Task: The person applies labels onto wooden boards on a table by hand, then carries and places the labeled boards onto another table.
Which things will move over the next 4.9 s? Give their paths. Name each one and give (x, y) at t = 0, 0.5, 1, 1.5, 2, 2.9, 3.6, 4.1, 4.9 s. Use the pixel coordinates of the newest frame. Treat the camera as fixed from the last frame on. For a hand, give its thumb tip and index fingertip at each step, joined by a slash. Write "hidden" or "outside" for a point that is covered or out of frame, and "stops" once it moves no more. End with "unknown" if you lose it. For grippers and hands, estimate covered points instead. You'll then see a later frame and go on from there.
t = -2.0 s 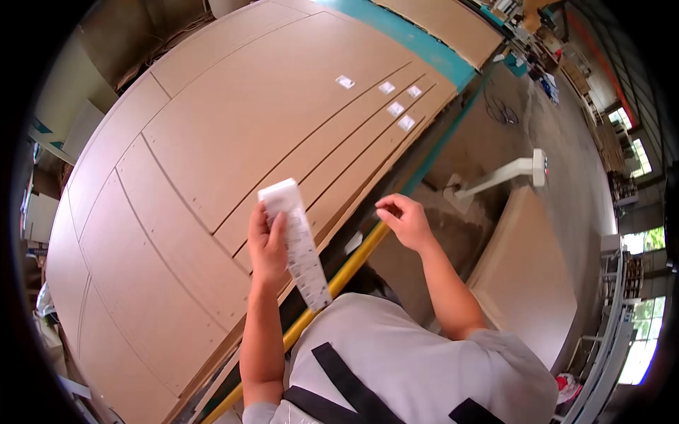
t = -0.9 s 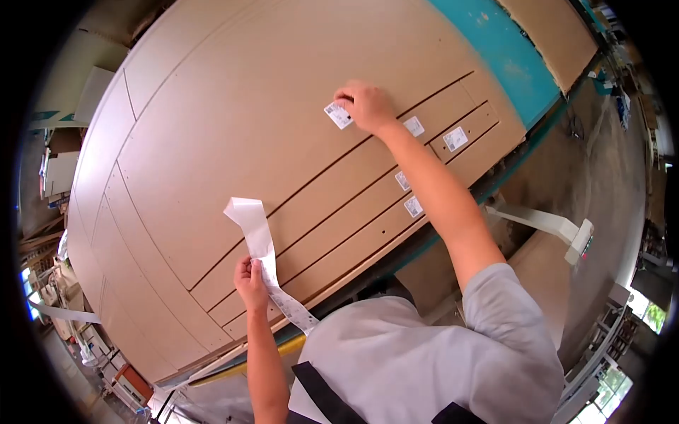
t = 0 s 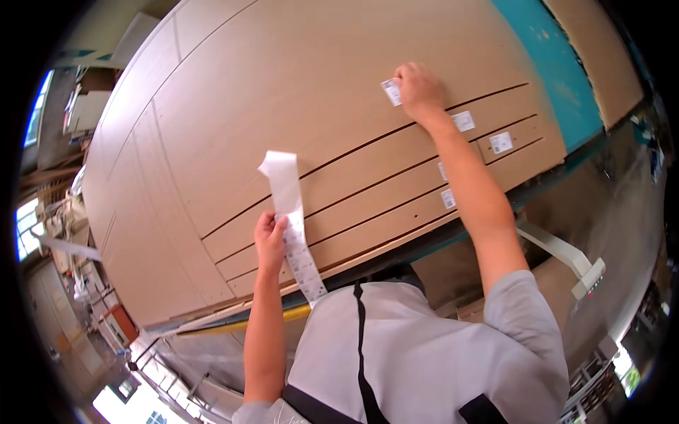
white label backing strip: (293, 228) (300, 228) (321, 226) (336, 252) (338, 235) (327, 229) stops
white printed label: (393, 92) (354, 151) (322, 245) (348, 264) hidden hidden hidden hidden hidden
white printed label: (449, 198) (449, 198) (449, 198) (449, 198) (455, 199) (450, 200) (447, 175) stops
left hand: (284, 217)/(284, 215) (291, 215)/(293, 199) (309, 236)/(319, 222) (333, 230)/(334, 239) (339, 237)/(329, 237) (330, 232)/(327, 231) stops
right hand: (395, 80)/(398, 80) (381, 110)/(379, 103) (318, 226)/(314, 211) (343, 262)/(347, 241) (466, 203)/(472, 199) (468, 195)/(470, 198) (460, 172)/(467, 164) (459, 166)/(464, 168) (463, 172)/(463, 166)

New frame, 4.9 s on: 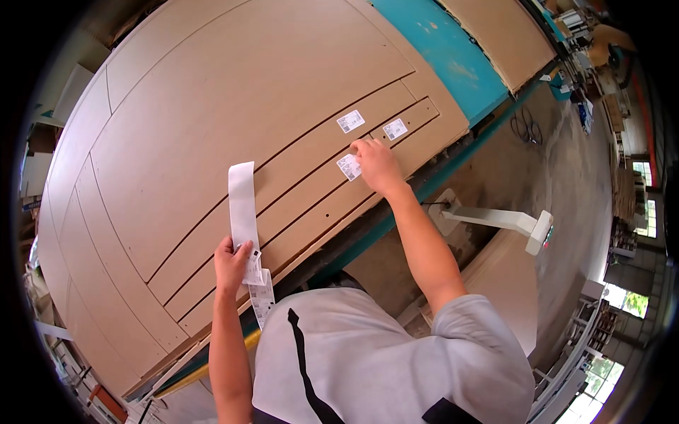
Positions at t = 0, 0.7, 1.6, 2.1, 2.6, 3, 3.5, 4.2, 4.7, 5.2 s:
small wooden board with holes: (404, 123) (404, 123) (404, 123) (370, 135) (377, 149) stops
white printed label: (349, 167) (392, 147) (391, 132) (365, 140) (363, 117) (359, 128) (357, 128) (360, 132) (276, 221) (250, 302)
white printed label: (349, 166) (392, 147) hidden hidden hidden hidden hidden hidden hidden hidden
white printed label: (395, 129) (395, 129) (391, 130) (365, 140) hidden hidden hidden hidden hidden hidden
left hand: (250, 242)/(248, 240) (249, 240)/(247, 238) (249, 240)/(247, 240) (248, 240)/(245, 239) (248, 241)/(246, 239) (249, 241)/(247, 240) (247, 247)/(245, 244) (251, 242)/(250, 238) (239, 239)/(246, 233) (239, 261)/(247, 251)
right hand: (357, 157)/(356, 152) (398, 136)/(400, 129) (399, 124)/(403, 121) (370, 126)/(375, 124) (364, 116)/(364, 98) (356, 123)/(361, 107) (358, 117)/(364, 114) (361, 115)/(363, 116) (279, 218)/(283, 213) (259, 308)/(253, 291)

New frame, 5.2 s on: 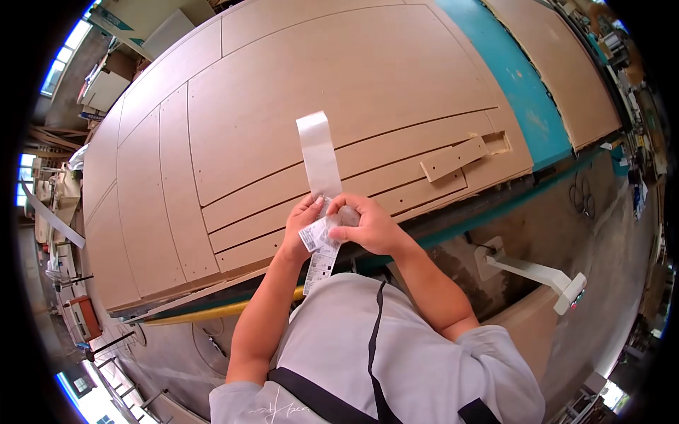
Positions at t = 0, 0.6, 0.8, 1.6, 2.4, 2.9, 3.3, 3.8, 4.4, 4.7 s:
white label backing strip: (326, 191) (322, 226) (310, 254) (204, 391) (168, 364) (154, 366) (143, 365) (127, 342) (125, 317) (129, 315)
white printed label: (318, 233) (332, 244) (323, 272) (215, 392) hidden hidden hidden hidden hidden hidden
left hand: (320, 199)/(330, 194) (326, 237)/(334, 231) (314, 259)/(323, 255) (207, 392)/(206, 384) (164, 360)/(163, 357) (151, 368)/(148, 365) (143, 365)/(140, 364) (131, 343)/(130, 338) (126, 316)/(127, 315) (128, 307)/(127, 304)
right hand: (331, 233)/(332, 218) (340, 251)/(338, 226) (328, 279)/(327, 263) (218, 395)/(210, 388) (171, 362)/(173, 356) (164, 363)/(166, 359) (146, 358)/(146, 354) (128, 342)/(127, 333) (140, 323)/(141, 313) (143, 310)/(144, 307)

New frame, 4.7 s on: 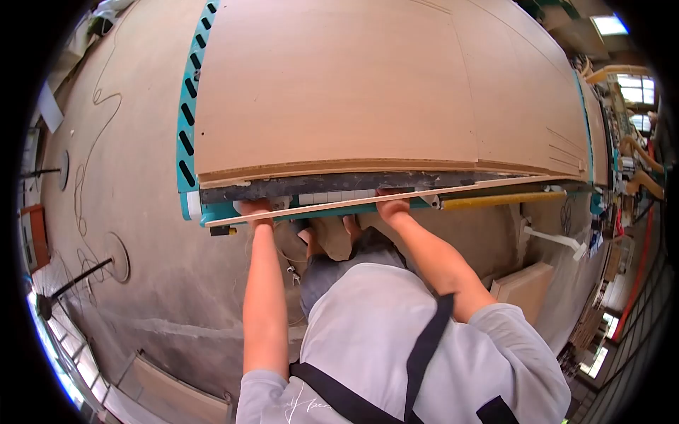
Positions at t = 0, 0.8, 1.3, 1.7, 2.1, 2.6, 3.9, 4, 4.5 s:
long strip of printed labels: (339, 197) (405, 234) (477, 272) (505, 303) (531, 296) (560, 258) (571, 179) (570, 174) (577, 173)
left hand: (257, 187)/(250, 182) (247, 207)/(250, 200) (368, 258)/(367, 246) (522, 305)/(519, 303) (542, 298)/(537, 298) (569, 260)/(565, 262) (582, 172)/(579, 167) (580, 172)/(578, 166) (588, 175)/(585, 167)
right hand: (374, 189)/(378, 183) (415, 263)/(415, 262) (472, 297)/(474, 298) (504, 333)/(512, 328) (534, 316)/(543, 314) (566, 269)/(574, 266) (579, 174)/(580, 170) (575, 168)/(576, 165) (573, 183)/(577, 171)

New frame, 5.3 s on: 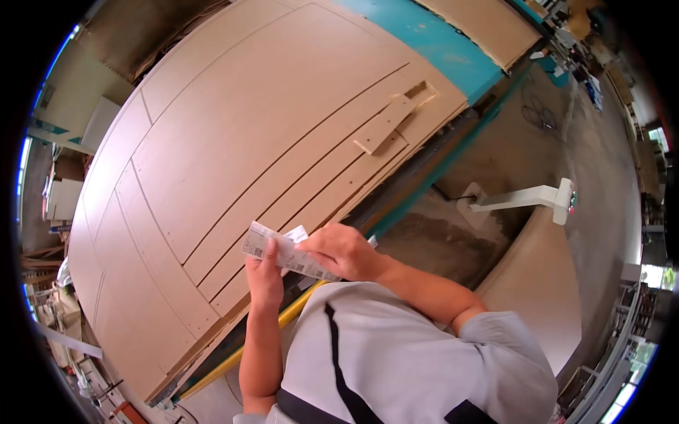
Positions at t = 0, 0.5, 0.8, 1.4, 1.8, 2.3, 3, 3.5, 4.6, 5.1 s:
long strip of printed labels: (289, 254) (326, 234) (333, 231) (335, 246) (341, 243) (336, 245) (320, 242) (275, 252) (267, 292) (246, 288)
white printed label: hidden hidden (363, 165) (376, 128) (376, 125) (374, 130) stops
left hand: (280, 243)/(283, 236) (311, 215)/(316, 216) (307, 218)/(308, 224) (309, 231)/(310, 236) (320, 227)/(318, 233) (312, 230)/(315, 234) (300, 229)/(304, 231) (259, 245)/(273, 249) (223, 282)/(235, 283) (230, 276)/(242, 277)
right hand: (310, 256)/(300, 245) (346, 236)/(338, 231) (367, 156)/(366, 154) (376, 118)/(377, 120) (377, 114)/(377, 117) (374, 126)/(380, 120) (338, 170)/(342, 142) (298, 257)/(277, 243) (279, 249)/(271, 216) (260, 297)/(249, 294)

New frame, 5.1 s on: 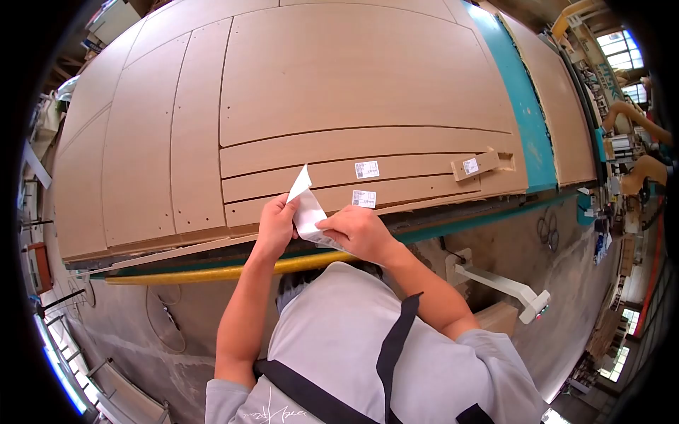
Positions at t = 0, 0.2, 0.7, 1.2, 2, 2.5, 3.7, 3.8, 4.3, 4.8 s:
long strip of printed labels: (311, 217) (306, 221) (312, 238) (287, 223) (250, 222) (220, 244) (203, 238) (204, 239) (206, 248) (204, 259)
white printed label: hidden hidden hidden hidden (271, 132) (283, 109) (270, 117) stops
left hand: (296, 195)/(304, 203) (286, 196)/(296, 205) (258, 204)/(268, 213) (244, 191)/(256, 200) (215, 212)/(225, 218) (197, 230)/(206, 237) (185, 224)/(198, 215) (190, 221)/(202, 220) (196, 219)/(209, 223) (187, 236)/(198, 238)
right hand: (327, 236)/(321, 226) (320, 237)/(318, 232) (331, 154)/(357, 122) (296, 243)/(280, 206) (296, 127)/(296, 121) (281, 143)/(301, 110) (212, 241)/(208, 198) (213, 245)/(208, 198) (210, 249)/(188, 233) (205, 257)/(191, 253)

